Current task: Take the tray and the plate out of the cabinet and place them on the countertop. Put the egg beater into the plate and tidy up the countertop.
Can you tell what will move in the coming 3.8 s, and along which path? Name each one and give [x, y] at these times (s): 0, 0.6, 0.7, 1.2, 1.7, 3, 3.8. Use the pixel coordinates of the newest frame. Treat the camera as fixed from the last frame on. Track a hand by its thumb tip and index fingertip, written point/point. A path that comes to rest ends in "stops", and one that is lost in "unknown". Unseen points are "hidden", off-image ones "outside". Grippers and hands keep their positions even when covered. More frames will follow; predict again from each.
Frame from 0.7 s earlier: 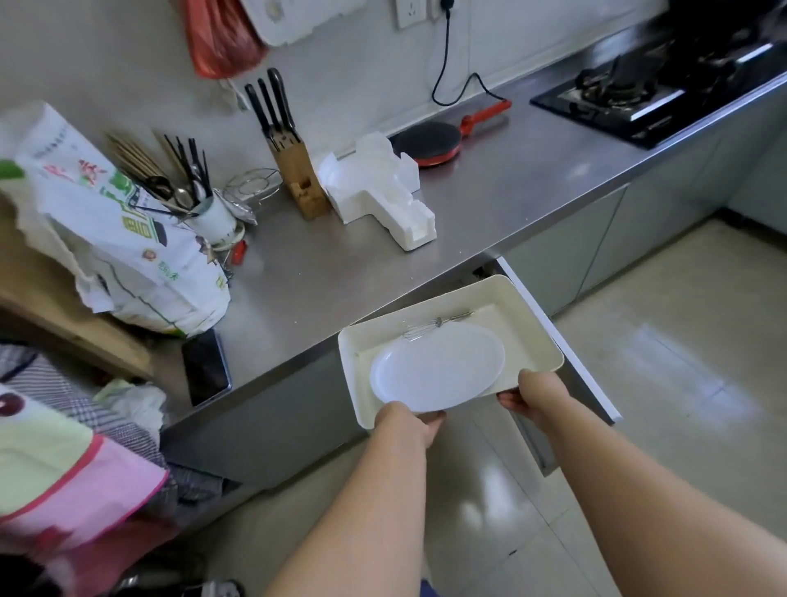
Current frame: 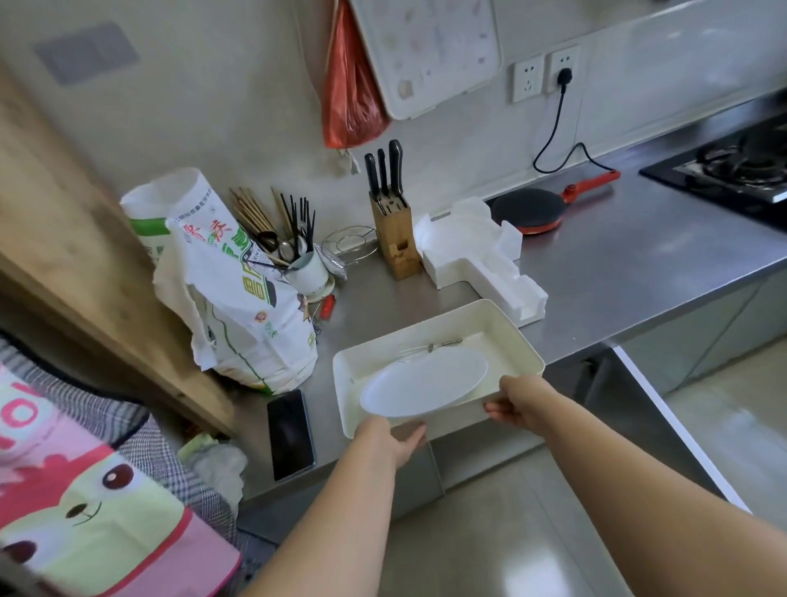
cream rectangular plastic tray: [437, 367] [417, 317] [415, 316] [421, 319] stops
white round plate: [424, 382] [409, 323] stops
small metal whisk: [430, 348] [413, 300] stops
grey cabinet door: [658, 431] [658, 431] [658, 431] [654, 496] [607, 473] [501, 442] [501, 442]
left hand: [395, 408]/[390, 417] [383, 353]/[382, 359] [374, 349]/[379, 360] [646, 419]/[651, 417] [727, 542]/[702, 521] [419, 393]/[443, 412] [370, 332]/[365, 340]
right hand: [506, 386]/[503, 388] [475, 322]/[477, 330] [486, 327]/[488, 330] [669, 395]/[662, 404] [690, 427]/[691, 455] [482, 383]/[484, 394] [441, 280]/[433, 282]

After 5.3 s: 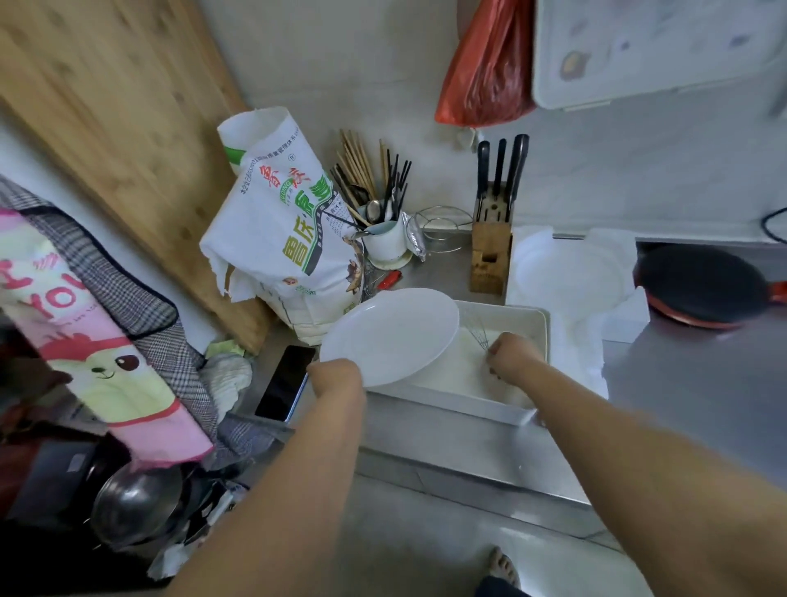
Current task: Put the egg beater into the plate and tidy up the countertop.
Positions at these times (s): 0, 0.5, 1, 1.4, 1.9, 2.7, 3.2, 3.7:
white round plate: [390, 336] [544, 339] [756, 344] outside outside outside stops
small metal whisk: [484, 343] [590, 316] outside outside outside outside stops
black power cord: [770, 227] [770, 227] [770, 227] [770, 227] [770, 227] [770, 227] [786, 243] [742, 276]
right hand: [496, 354]/[494, 361] [614, 352]/[608, 361] outside outside outside outside outside outside

